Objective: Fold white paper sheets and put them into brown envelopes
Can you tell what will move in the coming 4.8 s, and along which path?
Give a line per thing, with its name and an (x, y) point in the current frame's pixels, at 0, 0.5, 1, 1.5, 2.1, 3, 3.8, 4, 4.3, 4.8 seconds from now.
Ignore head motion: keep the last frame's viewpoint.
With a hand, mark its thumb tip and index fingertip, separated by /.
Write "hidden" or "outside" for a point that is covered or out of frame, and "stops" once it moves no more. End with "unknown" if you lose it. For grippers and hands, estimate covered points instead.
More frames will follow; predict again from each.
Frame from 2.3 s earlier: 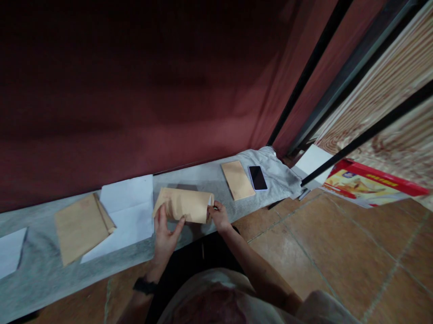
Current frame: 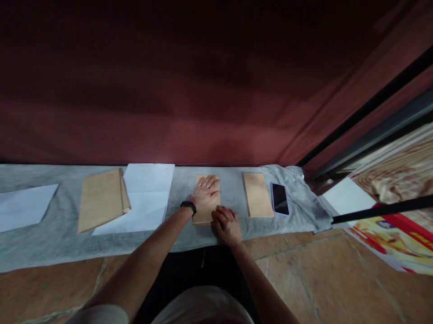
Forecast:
left hand: (218, 193)/(219, 182) (215, 209)/(220, 198) (214, 223)/(220, 209) (205, 240)/(215, 225) stops
right hand: (217, 221)/(212, 214) (220, 222)/(214, 213) (220, 222)/(214, 213) (219, 221)/(214, 213) (206, 194)/(205, 184) (205, 205)/(200, 196) (197, 203)/(193, 195) (197, 209)/(192, 202) (207, 194)/(207, 184) (209, 201)/(209, 191)

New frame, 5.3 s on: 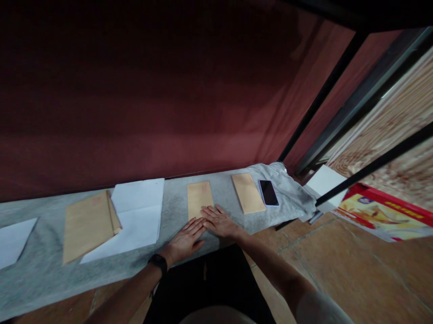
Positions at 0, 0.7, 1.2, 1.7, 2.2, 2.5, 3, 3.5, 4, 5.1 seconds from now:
left hand: (202, 241)/(209, 227) (208, 206)/(209, 196) (210, 196)/(210, 186) (210, 203)/(210, 193) (207, 217)/(210, 205) (205, 229)/(207, 215) (198, 235)/(202, 225) (202, 232)/(204, 228) (202, 224)/(207, 220) (203, 203)/(202, 193)
right hand: (205, 224)/(201, 213) (211, 227)/(205, 225) stops

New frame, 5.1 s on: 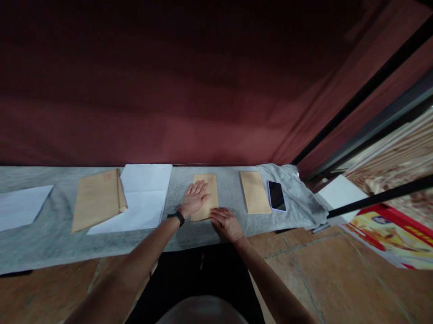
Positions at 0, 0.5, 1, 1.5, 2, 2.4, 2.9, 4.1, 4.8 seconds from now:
brown paper envelope: (205, 196) (205, 196) (205, 196) (205, 196) (206, 195) (213, 190) (200, 199) stops
left hand: (208, 196)/(207, 185) (202, 222)/(207, 211) (201, 218)/(205, 211) (196, 216)/(198, 207) (198, 214)/(195, 200) (207, 211)/(202, 200) (192, 219)/(194, 206) (210, 195)/(212, 184) (210, 219)/(215, 207)
right hand: (212, 220)/(208, 217) (213, 218)/(209, 216) (211, 220)/(206, 214) (206, 230)/(207, 215) (204, 226)/(207, 213) (215, 209)/(209, 210) (211, 225)/(207, 221) (208, 231)/(206, 217) (213, 228)/(209, 217)

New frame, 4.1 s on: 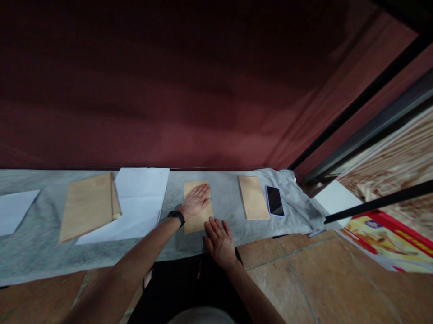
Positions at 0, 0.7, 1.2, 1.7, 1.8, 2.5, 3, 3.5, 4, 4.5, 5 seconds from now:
left hand: (209, 200)/(210, 189) (209, 226)/(213, 213) (203, 256)/(209, 230) (203, 257)/(210, 230) (203, 257)/(210, 230) (201, 256)/(209, 230) (200, 252)/(211, 230) (200, 254)/(208, 231) (199, 253)/(204, 236) (198, 245)/(205, 233) (204, 225)/(207, 211)
right hand: (206, 238)/(205, 223) (212, 235)/(208, 224) (211, 233)/(206, 222) (201, 209)/(199, 198) (200, 204)/(199, 193) (193, 209)/(186, 202) (189, 198)/(188, 189) (191, 214)/(185, 207) (196, 230)/(191, 221) (199, 239)/(202, 221) (203, 243)/(204, 226)

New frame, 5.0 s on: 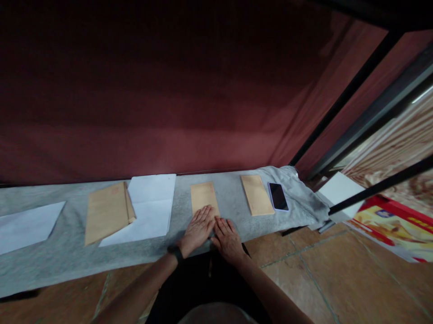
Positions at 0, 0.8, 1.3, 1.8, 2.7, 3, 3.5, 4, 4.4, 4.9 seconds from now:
brown paper envelope: (205, 203) (205, 203) (205, 203) (224, 200) (258, 193) stops
white paper sheet: (149, 205) (149, 205) (149, 205) (149, 205) (149, 205) (149, 205) (149, 205) (149, 205) (150, 208) (182, 213)
left hand: (211, 224)/(214, 210) (211, 202)/(211, 192) (208, 237)/(208, 220) (208, 237)/(207, 219) (210, 239)/(205, 218) (209, 238)/(205, 219) (209, 238)/(206, 221) (172, 232)/(162, 220) (160, 242)/(161, 232) (192, 245)/(202, 233)

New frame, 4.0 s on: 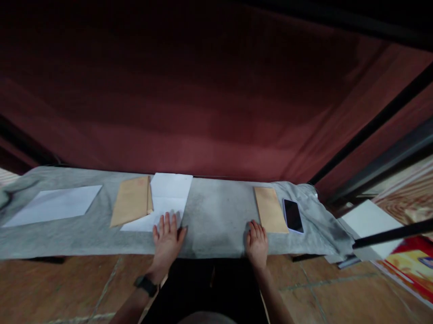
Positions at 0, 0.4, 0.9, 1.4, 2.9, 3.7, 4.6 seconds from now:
white paper sheet: (167, 200) (167, 203) (195, 214) (215, 214) (220, 214) stops
left hand: (184, 230)/(176, 216) (171, 237)/(173, 228) (199, 247)/(210, 237) (227, 248)/(230, 242) (217, 209)/(217, 200) (223, 196)/(223, 189) (216, 219)/(216, 207)
right hand: (250, 234)/(249, 223) (251, 236)/(249, 224) (245, 230)/(243, 222) (237, 226)/(234, 216) (223, 210)/(223, 201) (231, 198)/(235, 190) (225, 205)/(229, 197)

